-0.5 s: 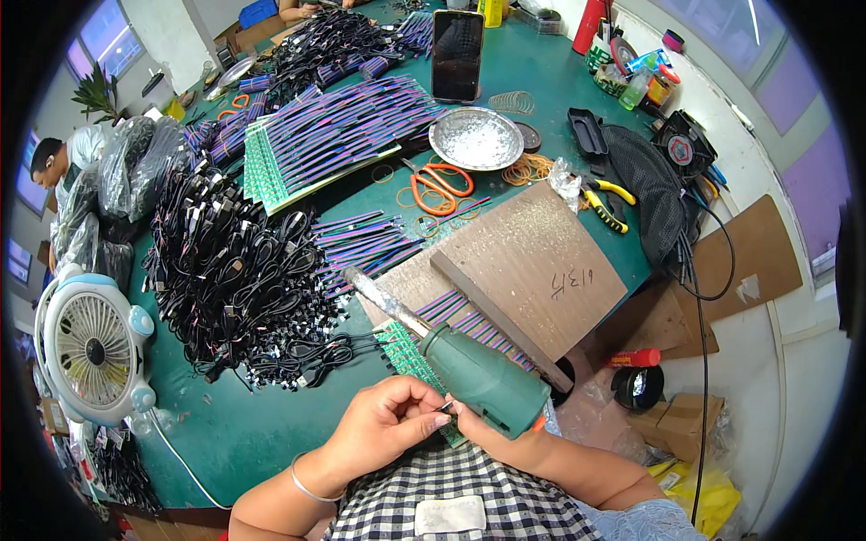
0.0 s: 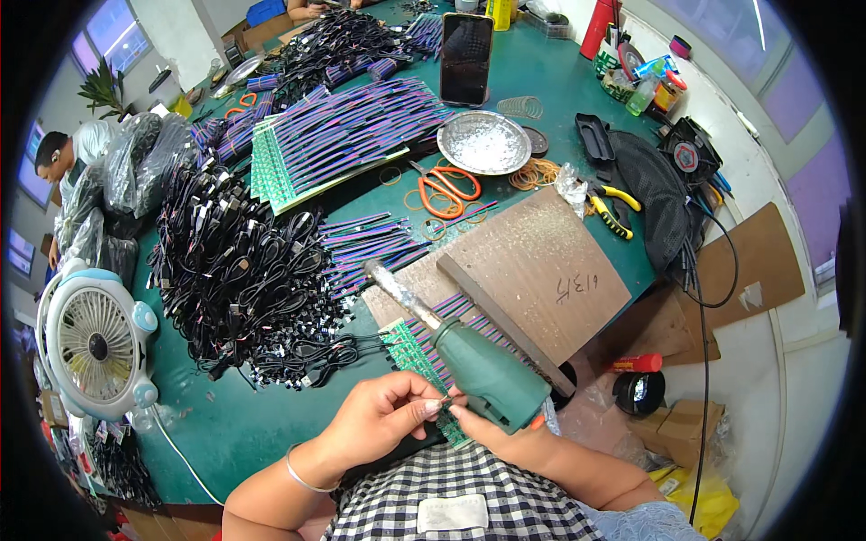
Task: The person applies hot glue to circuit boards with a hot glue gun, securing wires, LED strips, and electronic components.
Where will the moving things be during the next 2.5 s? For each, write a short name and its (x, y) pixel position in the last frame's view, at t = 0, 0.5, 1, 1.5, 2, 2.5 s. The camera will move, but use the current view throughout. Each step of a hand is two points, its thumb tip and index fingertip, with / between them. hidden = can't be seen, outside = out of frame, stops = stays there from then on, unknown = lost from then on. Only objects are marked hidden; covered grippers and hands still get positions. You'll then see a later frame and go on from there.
green soldering gun: (480, 368) (489, 348) (479, 347) (565, 403) (554, 418) (547, 417)
black cable with wire ends: (445, 404) (444, 406) (445, 404) (424, 377) (404, 351) (410, 350)
left hand: (437, 403)/(439, 405) (441, 416)/(439, 402) (434, 411)/(431, 403) (378, 381)/(387, 368) (390, 365)/(396, 352) (389, 363)/(397, 354)
right hand: (457, 410)/(456, 388) (455, 402)/(461, 384) (453, 403)/(455, 390) (526, 436)/(515, 417) (538, 438)/(532, 418) (520, 449)/(519, 427)

